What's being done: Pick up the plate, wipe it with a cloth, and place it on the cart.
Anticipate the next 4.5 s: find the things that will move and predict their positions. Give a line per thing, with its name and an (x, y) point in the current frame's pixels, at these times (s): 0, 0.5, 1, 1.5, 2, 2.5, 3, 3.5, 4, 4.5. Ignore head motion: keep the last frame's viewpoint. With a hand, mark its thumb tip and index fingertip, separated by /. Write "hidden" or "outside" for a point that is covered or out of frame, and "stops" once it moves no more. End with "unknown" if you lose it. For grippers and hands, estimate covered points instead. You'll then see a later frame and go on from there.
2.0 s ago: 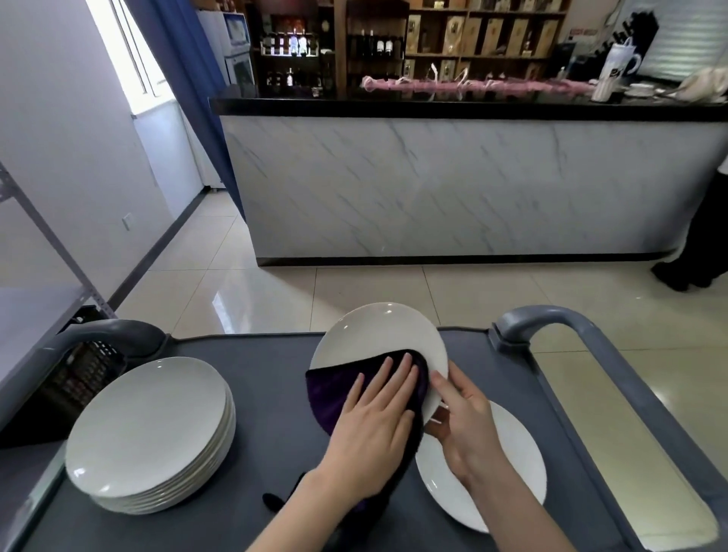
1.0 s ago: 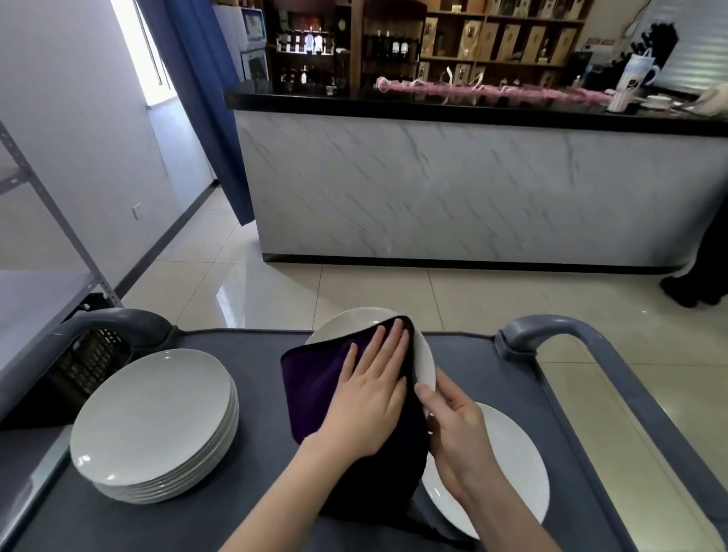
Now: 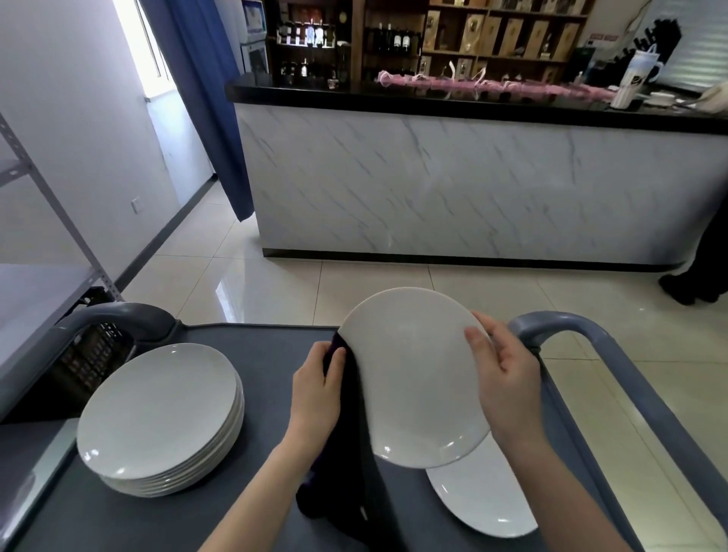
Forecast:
white round plate: (414, 377) (410, 404) (401, 427) (393, 379) (391, 372) (394, 416) (401, 363) (394, 406) (389, 370) (402, 336)
dark purple cloth: (341, 450) (344, 441) (325, 436) (331, 447) (333, 446) (315, 459) (343, 459) (318, 462) (329, 460) (347, 452)
left hand: (338, 349)/(346, 361) (356, 335)/(357, 342) (362, 348)/(363, 352) (320, 344)/(325, 349) (320, 340)/(325, 350) (345, 345)/(351, 348) (323, 357)/(335, 372) (343, 341)/(344, 343) (313, 337)/(321, 346) (337, 355)/(330, 347)
right hand: (472, 326)/(464, 316) (444, 337)/(433, 327) (409, 355)/(408, 350) (451, 337)/(436, 345) (451, 325)/(439, 343) (416, 359)/(413, 353) (468, 340)/(450, 355) (427, 338)/(434, 367) (429, 337)/(438, 334) (465, 323)/(449, 329)

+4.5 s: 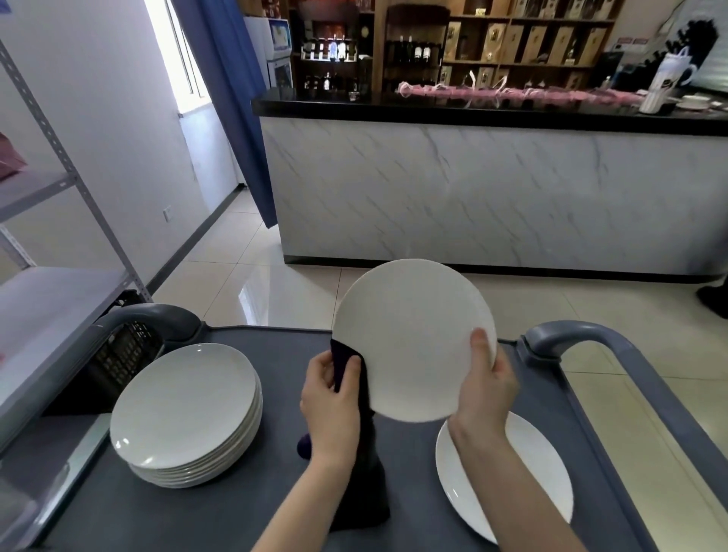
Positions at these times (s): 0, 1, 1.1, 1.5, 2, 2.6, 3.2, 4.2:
white round plate: (414, 340) (398, 358) (404, 375) (407, 360) (407, 391) (382, 353) (388, 345) (371, 349)
dark purple cloth: (358, 453) (347, 455) (340, 461) (344, 453) (336, 459) (342, 455) (363, 458) (345, 455)
left hand: (350, 357)/(344, 350) (333, 352)/(335, 356) (338, 345)/(341, 343) (340, 346)/(341, 348) (347, 349)/(341, 346) (318, 349)/(319, 349) (330, 366)/(331, 373) (315, 353)/(314, 360)
right hand: (477, 329)/(461, 334) (451, 342)/(452, 350) (442, 337)/(451, 332) (462, 331)/(447, 338) (443, 330)/(432, 335) (438, 328)/(447, 326) (446, 342)/(434, 346) (401, 395)/(415, 341)

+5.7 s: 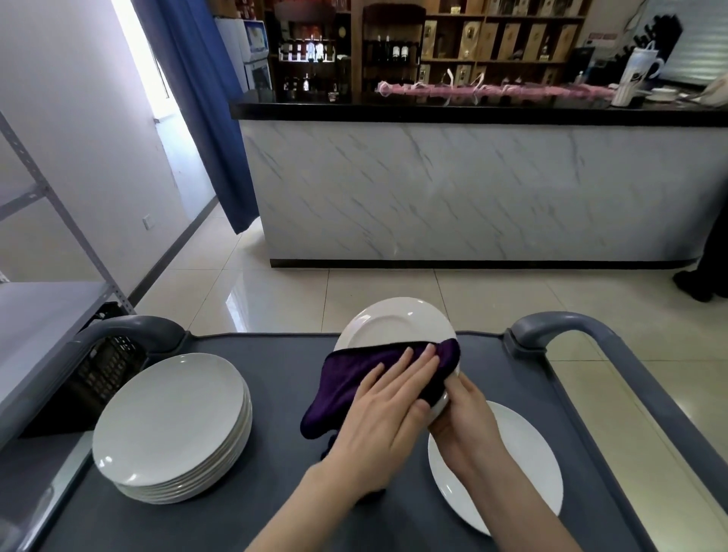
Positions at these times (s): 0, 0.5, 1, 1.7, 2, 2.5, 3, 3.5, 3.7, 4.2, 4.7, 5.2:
white round plate: (396, 359) (414, 353) (397, 378) (394, 370) (408, 394) (402, 373) (334, 406) (222, 405) (192, 405) (182, 414) (187, 418) (166, 417)
dark purple cloth: (362, 393) (362, 414) (365, 430) (373, 424) (361, 445) (361, 471) stops
left hand: (423, 395)/(438, 354) (394, 410)/(395, 362) (386, 355)/(388, 313) (403, 372)/(412, 327) (377, 374)/(380, 330) (350, 380)/(358, 371) (286, 416)/(272, 397) (139, 437)/(132, 410) (107, 430)/(109, 405) (98, 433)/(95, 413) (105, 436)/(90, 415) (269, 398)/(276, 389)
right hand: (436, 360)/(415, 355) (452, 347)/(434, 342) (425, 373)/(406, 368) (423, 368)/(403, 356) (431, 388)/(416, 389) (416, 386)/(414, 397) (341, 471)/(321, 432) (284, 398)/(281, 376) (248, 396)/(242, 372) (224, 402)/(226, 377) (231, 407)/(240, 384) (370, 404)/(363, 393)

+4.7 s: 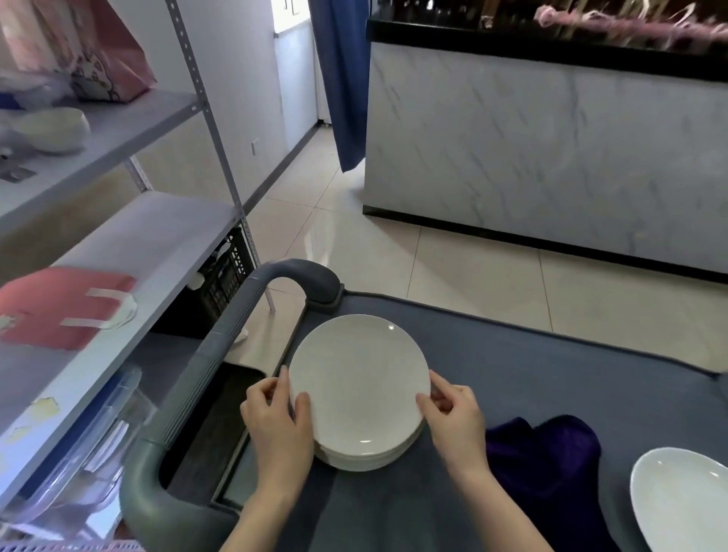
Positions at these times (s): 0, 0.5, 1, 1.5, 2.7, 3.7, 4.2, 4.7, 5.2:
white round plate: (358, 385) (340, 378) stops
white round plate: (688, 509) (688, 509) (681, 532) (666, 530) (646, 474) (618, 440) (622, 440) (652, 442) (630, 432)
dark purple cloth: (546, 484) (546, 484) (546, 484) (546, 484) (543, 508) (606, 443) (619, 454) (604, 462) (637, 487)
left hand: (301, 392)/(282, 364) (491, 406)/(508, 401) (673, 512)/(662, 485) (650, 514)/(644, 480) (602, 487)/(568, 452) (711, 488)/(698, 442) outside (671, 453)/(685, 404) outside
right hand: (421, 393)/(427, 368) (595, 438)/(589, 423) outside outside outside outside outside outside outside

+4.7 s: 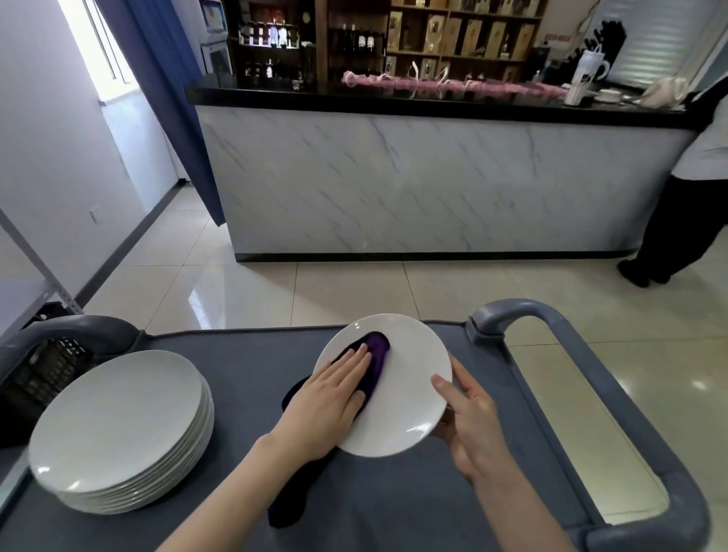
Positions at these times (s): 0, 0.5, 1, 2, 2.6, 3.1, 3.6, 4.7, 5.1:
white round plate: (383, 385) (367, 382) (384, 370) (370, 365) (357, 391) (374, 433) (391, 417) (375, 379) (370, 411)
dark purple cloth: (328, 410) (344, 419) (334, 437) (378, 455) (352, 443) (342, 452) (346, 462) (318, 448) (317, 446)
left hand: (361, 385)/(368, 345) (399, 393)/(410, 349) (345, 401)/(353, 359) (373, 436)/(382, 386) (343, 374)/(340, 330) (352, 372)/(355, 349) (352, 369)/(357, 362) (307, 344)/(313, 341) (327, 356)/(333, 350)
right hand: (430, 378)/(432, 351) (416, 383)/(409, 362) (429, 376)/(434, 345) (415, 378)/(417, 347) (401, 404)/(404, 368) (395, 394)/(372, 359) (371, 363)/(365, 362) (423, 330)/(408, 337) (377, 369)/(376, 358)

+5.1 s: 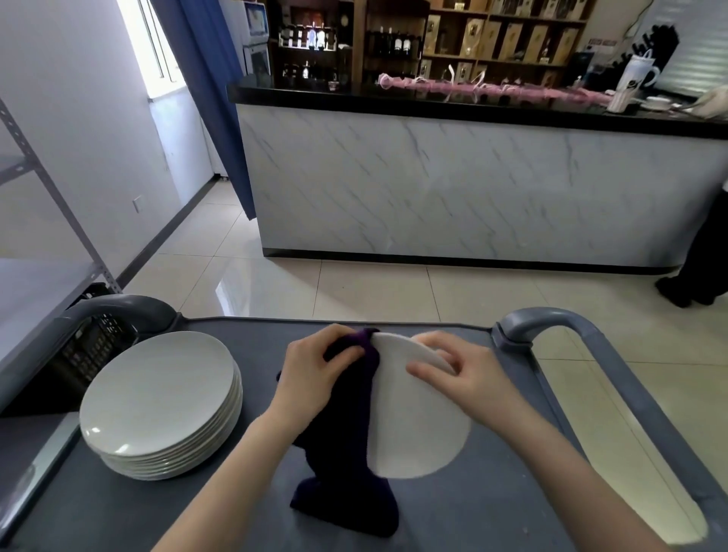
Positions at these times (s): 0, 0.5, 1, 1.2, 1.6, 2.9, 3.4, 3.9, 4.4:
white round plate: (398, 404) (392, 384) (401, 412) (396, 378) (393, 406) (396, 373) (393, 412) (390, 377) (389, 359)
dark purple cloth: (344, 435) (339, 444) (354, 434) (337, 428) (336, 431) (340, 443) (329, 435) (334, 445) (345, 446)
left hand: (358, 348)/(364, 342) (325, 358)/(332, 351) (375, 351)/(377, 342) (330, 337)/(336, 331) (346, 352)/(354, 345) (323, 355)/(331, 348) (338, 355)/(348, 352) (325, 350)/(324, 334) (324, 350)/(329, 363)
right hand: (408, 363)/(407, 352) (441, 346)/(448, 384) (405, 351)/(402, 365) (442, 338)/(442, 375) (401, 362)/(403, 357) (447, 343)/(436, 364) (401, 357)/(416, 379) (433, 349)/(424, 365) (439, 343)/(426, 357)

